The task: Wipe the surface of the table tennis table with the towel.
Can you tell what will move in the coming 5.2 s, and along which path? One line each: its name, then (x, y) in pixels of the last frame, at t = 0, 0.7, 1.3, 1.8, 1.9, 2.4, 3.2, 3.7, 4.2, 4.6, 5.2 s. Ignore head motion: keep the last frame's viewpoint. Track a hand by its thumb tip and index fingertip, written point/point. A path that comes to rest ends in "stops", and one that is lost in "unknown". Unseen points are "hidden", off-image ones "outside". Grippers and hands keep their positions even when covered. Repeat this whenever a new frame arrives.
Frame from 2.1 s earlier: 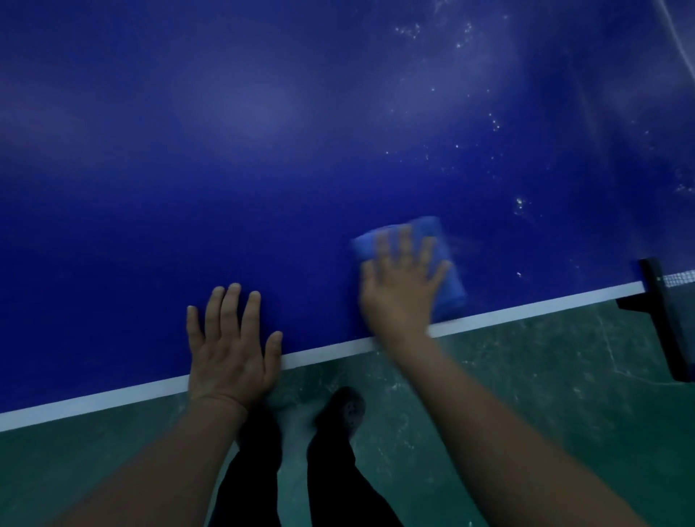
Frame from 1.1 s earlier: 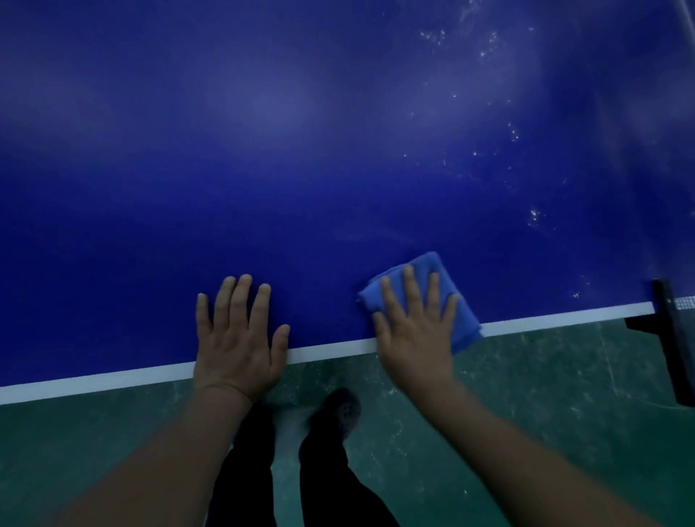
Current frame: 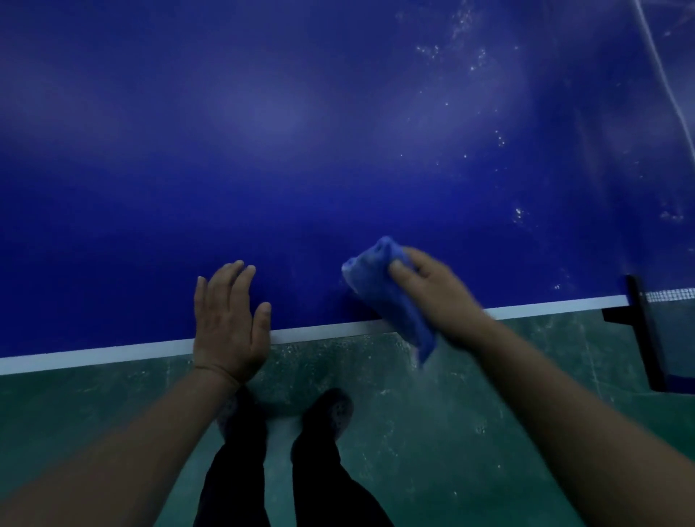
folded blue towel: (389, 291) (430, 265) (429, 248) (335, 215) (306, 266) (281, 271) (237, 236) (171, 296) (199, 295) (470, 296) (410, 248)
left hand: (263, 299)/(246, 269) (190, 311)/(165, 282) (190, 312)/(165, 283) (190, 312)/(165, 282) (191, 311)/(166, 282) (190, 312)/(168, 284) (102, 356)/(89, 334) (37, 381)/(26, 358) (110, 363)/(98, 337) (244, 336)/(245, 308) (301, 260)/(293, 242)
right hand: (388, 267)/(376, 262) (397, 273)/(400, 250) (396, 235)/(407, 209) (297, 230)/(294, 201) (283, 298)/(265, 271) (246, 297)/(233, 268) (197, 254)/(188, 231) (139, 340)/(118, 320) (149, 318)/(149, 286) (442, 271)/(459, 253) (367, 248)/(368, 220)

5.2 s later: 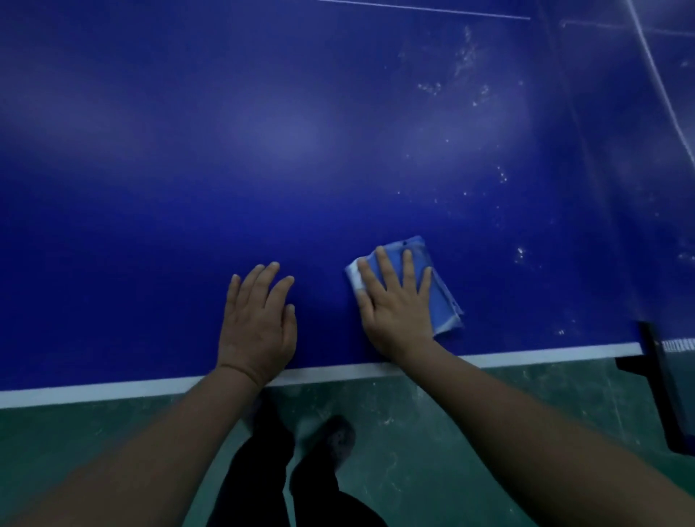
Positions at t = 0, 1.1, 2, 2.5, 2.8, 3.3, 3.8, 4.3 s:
folded blue towel: (404, 291) (394, 156) (446, 40) (463, 37) (359, 72) (373, 146) (399, 94) (413, 48)
left hand: (289, 306)/(284, 283) (312, 152)/(295, 131) (307, 158)/(293, 140) (310, 145)/(292, 139) (309, 156)/(291, 141) (306, 155)/(291, 139) stops
right hand: (360, 291)/(363, 260) (361, 171)/(353, 150) (422, 23)/(431, 8) (442, 9)/(453, 4) (331, 81)/(320, 65) (356, 171)/(336, 160) (374, 111)/(362, 90) (387, 52)/(379, 28)

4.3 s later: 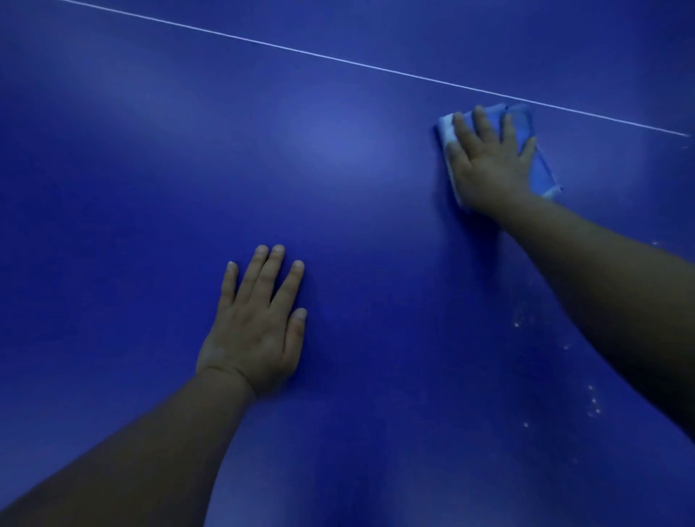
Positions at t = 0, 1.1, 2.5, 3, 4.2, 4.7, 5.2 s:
folded blue towel: (497, 158) (404, 378) (396, 516) outside outside outside outside
left hand: (300, 307)/(292, 262) (196, 455)/(192, 399) (171, 515)/(170, 433) outside outside stops
right hand: (457, 156)/(454, 119) (360, 414)/(340, 373) (339, 485)/(358, 432) outside outside outside outside

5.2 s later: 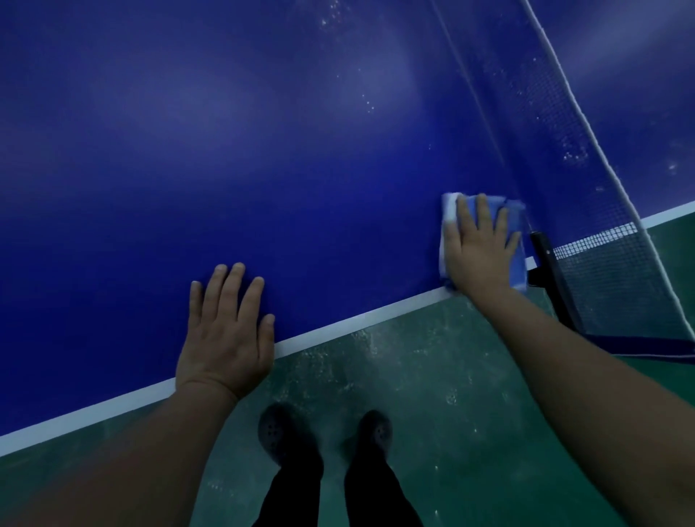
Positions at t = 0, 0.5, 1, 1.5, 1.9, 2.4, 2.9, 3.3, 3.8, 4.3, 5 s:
folded blue towel: (483, 242) (422, 243) (299, 181) (347, 204) (366, 234) (333, 247) (311, 201) (284, 24) (288, 24) outside outside
left hand: (266, 315)/(251, 283) (161, 351)/(140, 317) (155, 348)/(127, 317) (154, 347)/(128, 319) (155, 347)/(129, 319) (165, 346)/(147, 306) (193, 241)/(179, 213) (213, 71)/(187, 43) (220, 69)/(208, 52) (221, 74)/(210, 58) (221, 78)/(208, 54)
right hand: (455, 221)/(467, 194) (387, 218)/(400, 190) (251, 175)/(255, 141) (305, 199)/(306, 166) (328, 241)/(324, 206) (291, 250)/(295, 216) (276, 225)/(261, 200) (253, 32)/(240, 21) (268, 44)/(245, 30) outside outside

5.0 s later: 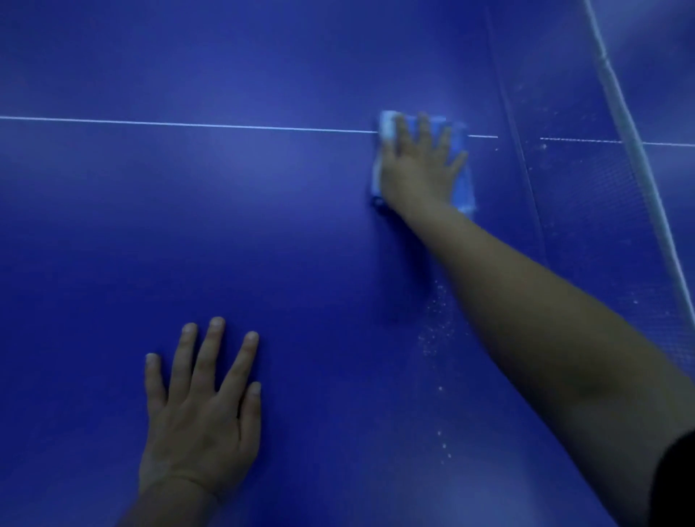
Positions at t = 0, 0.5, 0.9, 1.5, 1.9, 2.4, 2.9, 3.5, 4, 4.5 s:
folded blue towel: (424, 163) (465, 135) (455, 121) (486, 195) (515, 303) (455, 408) (425, 412) (396, 490) (433, 497) outside
left hand: (251, 385)/(244, 334) (255, 377)/(243, 336) (253, 384)/(244, 334) (253, 385)/(242, 336) (251, 384)/(240, 334) (251, 382)/(241, 332) (252, 381)/(242, 331) (251, 383)/(244, 329) (256, 383)/(241, 328) outside/(273, 467)
right hand: (394, 144)/(402, 118) (440, 115)/(451, 96) (424, 106)/(433, 84) (452, 176)/(466, 151) (471, 284)/(477, 250) (434, 457)/(396, 429) (397, 456)/(362, 428) outside/(338, 510) (383, 514)/(371, 457) (399, 513)/(416, 459)

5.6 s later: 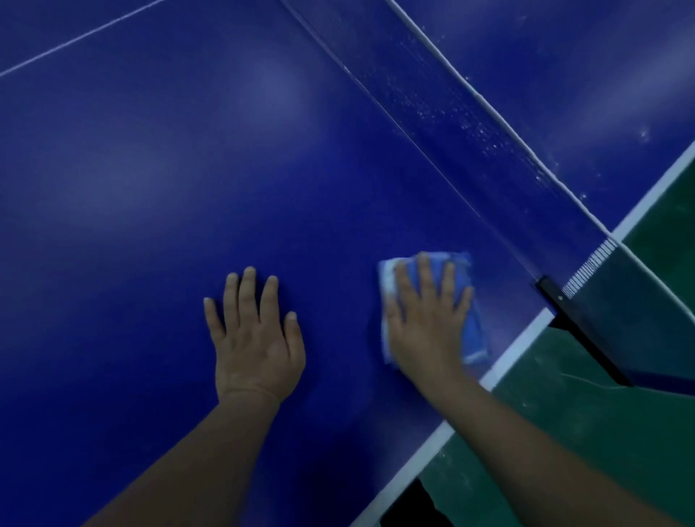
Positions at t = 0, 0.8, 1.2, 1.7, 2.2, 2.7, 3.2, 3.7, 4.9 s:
folded blue towel: (432, 309) (444, 242) (481, 282) (500, 306) (559, 394) (548, 402) (472, 378) (399, 436) (433, 401)
left hand: (287, 311)/(264, 280) (292, 318)/(268, 291) (292, 318)/(265, 288) (289, 314)/(261, 285) (288, 325)/(268, 293) (307, 410)/(296, 376) (252, 460)/(242, 423) (248, 461)/(233, 424) outside/(152, 510)
right hand: (391, 296)/(402, 264) (422, 217)/(445, 196) (457, 254)/(474, 232) (477, 278)/(497, 256) (578, 365)/(572, 355) (556, 375)/(550, 356) (448, 369)/(438, 338) (376, 452)/(355, 429) (400, 396)/(383, 367)

